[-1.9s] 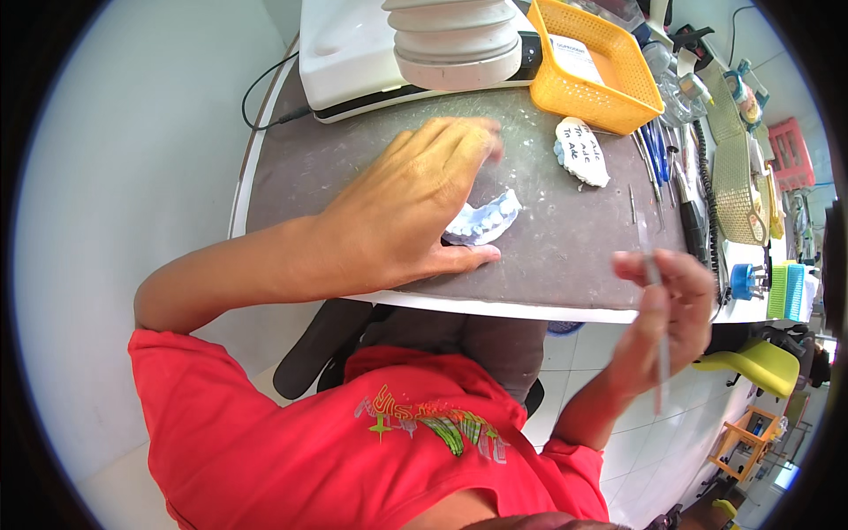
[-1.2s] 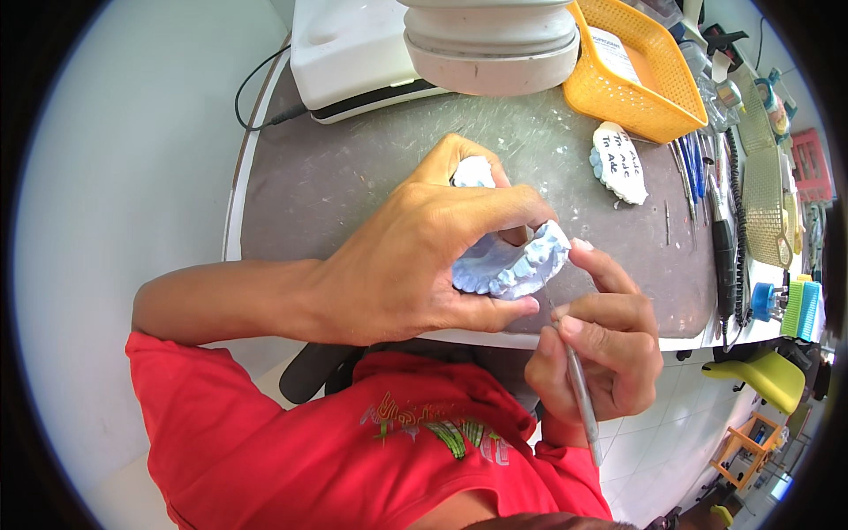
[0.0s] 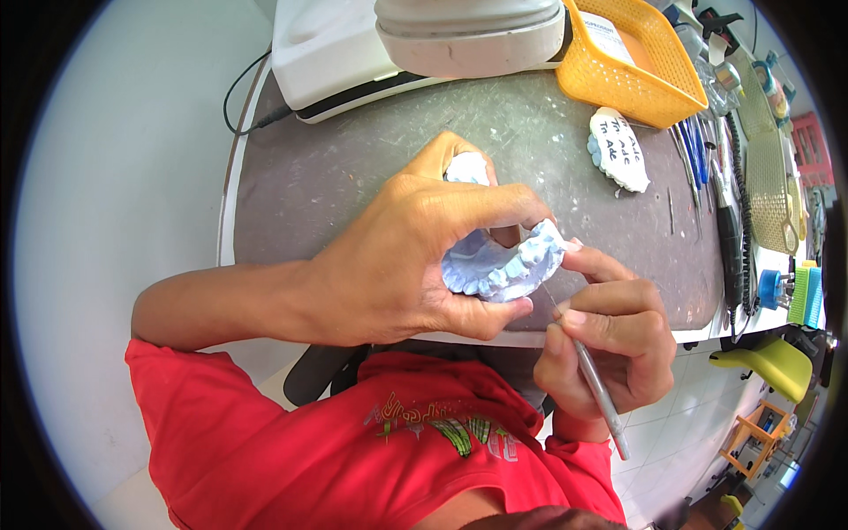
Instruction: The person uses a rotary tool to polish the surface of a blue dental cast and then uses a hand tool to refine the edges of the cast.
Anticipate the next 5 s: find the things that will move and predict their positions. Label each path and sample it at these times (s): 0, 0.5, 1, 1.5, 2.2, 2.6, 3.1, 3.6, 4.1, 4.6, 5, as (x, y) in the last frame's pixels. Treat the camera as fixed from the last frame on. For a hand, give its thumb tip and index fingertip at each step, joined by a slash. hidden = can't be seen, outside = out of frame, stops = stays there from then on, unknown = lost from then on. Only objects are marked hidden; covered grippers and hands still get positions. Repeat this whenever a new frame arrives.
blue dental cast: (501, 262) (499, 265) (499, 263) (501, 259) (499, 265) (498, 265) (498, 264) (479, 232) (489, 239) stops
metal scalpel: (592, 379) (591, 374) (590, 376) (573, 375) (578, 378) (576, 374) (579, 372) (610, 363) (582, 354) stops
left hand: (503, 308)/(528, 237) (497, 307)/(532, 236) (499, 309)/(529, 237) (494, 303)/(536, 225) (495, 301)/(542, 236) (493, 304)/(537, 237) (495, 302)/(537, 237) (492, 279)/(519, 141) (498, 277)/(538, 140) (499, 271)/(547, 149) (495, 277)/(542, 151)
right hand: (534, 313)/(568, 314) (533, 310)/(561, 307) (529, 321)/(566, 317) (513, 319)/(554, 308) (522, 322)/(557, 316) (518, 320)/(549, 310) (528, 317)/(556, 311) (559, 317)/(596, 301) (536, 308)/(573, 312) (542, 308)/(569, 309) (547, 299)/(568, 305)

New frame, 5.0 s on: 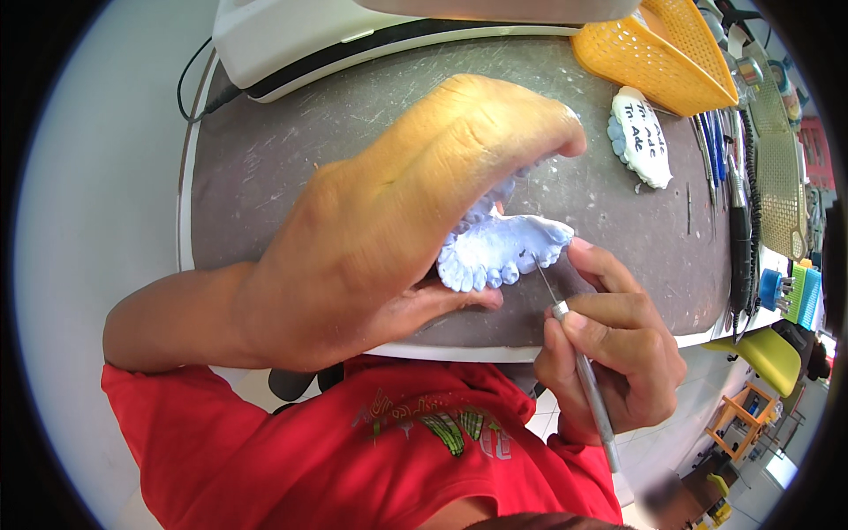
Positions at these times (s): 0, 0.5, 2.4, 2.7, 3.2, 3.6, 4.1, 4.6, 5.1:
blue dental cast: (493, 245) (484, 235) (473, 230) (475, 229) (507, 233) (508, 227) (499, 213) (467, 181) (478, 178)
metal scalpel: (584, 371) (606, 373) (585, 370) (587, 375) (592, 374) (580, 367) (616, 370) (710, 194) (710, 194)
black and silver rotary handpiece: (741, 227) (741, 227) (741, 227) (741, 227) (741, 227) (741, 227) (741, 227) (741, 227) (760, 217)
left hand: (493, 282)/(563, 138) (489, 286)/(551, 110) (480, 281)/(519, 100) (480, 281)/(515, 98) (482, 274)/(538, 118) (481, 268)/(540, 116) (479, 267)/(524, 88) (484, 256)/(468, 56) (475, 277)/(541, 127)
right hand: (552, 308)/(578, 321) (562, 326)/(597, 324) (561, 311)/(581, 317) (557, 311)/(578, 318) (560, 325)/(586, 328) (551, 312)/(575, 316) (576, 341)/(614, 327) (722, 217)/(738, 199) (757, 231)/(762, 222)

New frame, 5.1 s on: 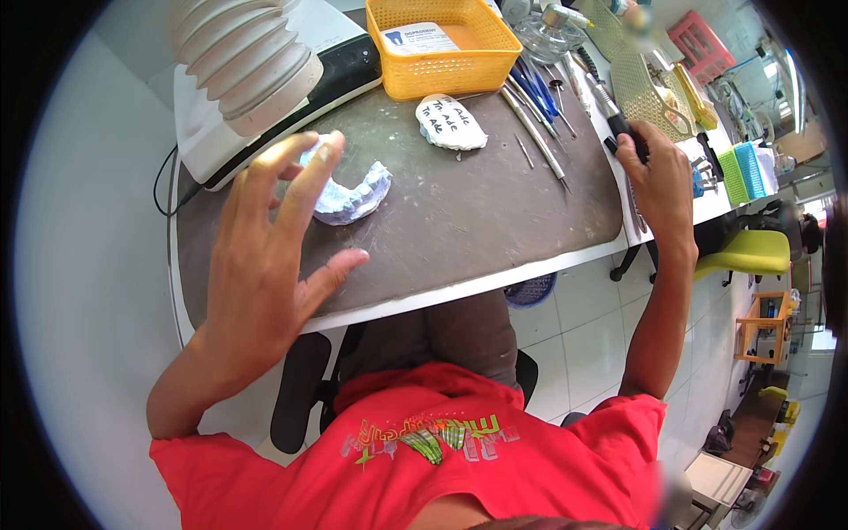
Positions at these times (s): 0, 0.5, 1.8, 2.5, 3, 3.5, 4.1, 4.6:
black and silver rotary handpiece: (616, 122) (558, 140) (456, 88) (555, 271) (521, 233) (509, 231) (456, 205) (580, 299)
thin metal bur: hidden hidden hidden (540, 269) (411, 201) (439, 219) (479, 170) (472, 250)
left hand: (357, 260)/(339, 153) (494, 321)/(505, 268) (500, 281)/(509, 245) (522, 276)/(538, 247) (415, 203)/(427, 197) (430, 218)/(442, 206) (535, 229)/(514, 174) (624, 295)/(627, 267)
right hand: (620, 135)/(628, 127) (547, 146)/(565, 139) (516, 114)/(499, 91) (553, 275)/(556, 242) (529, 254)/(517, 193) (527, 259)/(506, 193) (542, 225)/(521, 152) (659, 295)/(584, 225)

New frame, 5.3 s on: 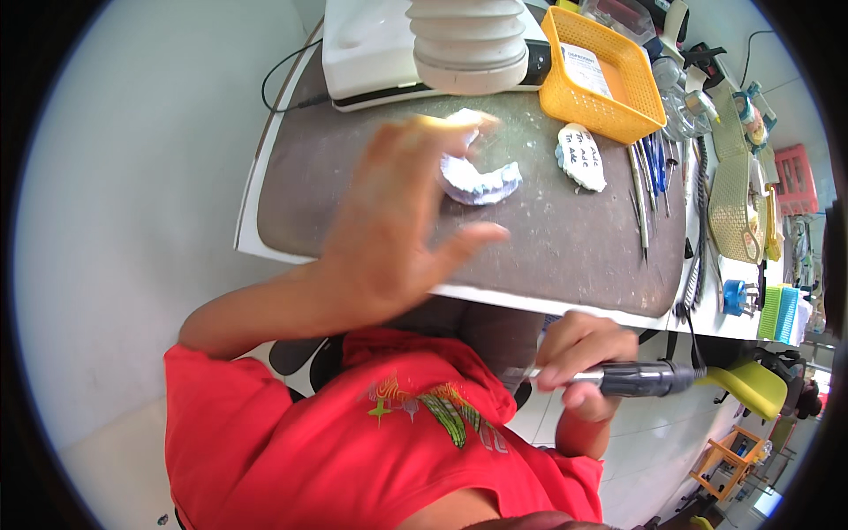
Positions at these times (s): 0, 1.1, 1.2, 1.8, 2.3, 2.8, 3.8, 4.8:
blue dental cast: (473, 182) (459, 169) stops
black and silver rotary handpiece: (620, 379) (580, 227) (578, 226) (563, 243) (560, 239) stops
thin metal bur: (511, 375) (502, 161) (502, 161) (496, 175) stops
left hand: (495, 238)/(485, 135) (470, 220)/(455, 124) (469, 222)/(455, 124) (469, 215)/(453, 115) (470, 210)/(451, 119) (468, 209)/(449, 112) stops
right hand: (557, 398)/(545, 370) (517, 200)/(537, 172) (518, 201)/(537, 170) (501, 204)/(525, 187) (510, 198)/(519, 177) (507, 196)/(517, 178) (507, 200)/(516, 179) (506, 204)/(517, 182)

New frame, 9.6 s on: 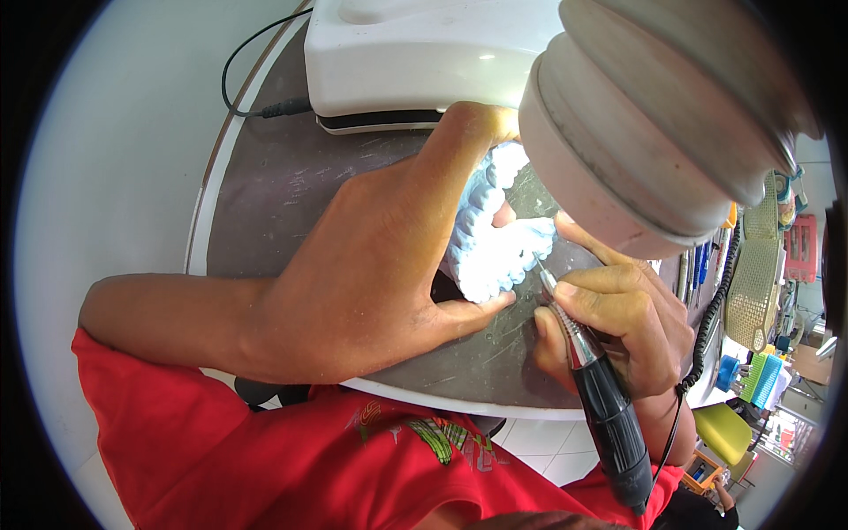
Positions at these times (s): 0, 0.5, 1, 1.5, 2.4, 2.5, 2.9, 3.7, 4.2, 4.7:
blue dental cast: (488, 241) (489, 242) (491, 243) (493, 244) (488, 259) (485, 258) (492, 250) (492, 248) (491, 249) (483, 244)
black and silver rotary handpiece: (596, 384) (599, 389) (600, 388) (599, 388) (620, 403) (616, 398) (612, 389) (601, 387) (602, 388) (612, 390)
thin metal bur: (538, 262) (542, 267) (542, 267) (539, 267) (557, 290) (550, 286) (548, 273) (539, 270) (540, 270) (547, 273)
left hand: (504, 304)/(503, 178) (502, 302)/(502, 179) (498, 299)/(502, 180) (497, 298)/(499, 180) (482, 312)/(490, 191) (487, 308)/(494, 182) (497, 303)/(513, 187) (492, 305)/(517, 176) (496, 306)/(517, 175) (492, 302)/(506, 171)
right hand: (545, 302)/(570, 285) (548, 304)/(571, 290) (546, 305)/(569, 291) (544, 304)/(568, 291) (562, 332)/(589, 316) (561, 331)/(588, 316) (553, 315)/(581, 300) (548, 305)/(573, 296) (549, 305)/(573, 296) (555, 313)/(580, 299)

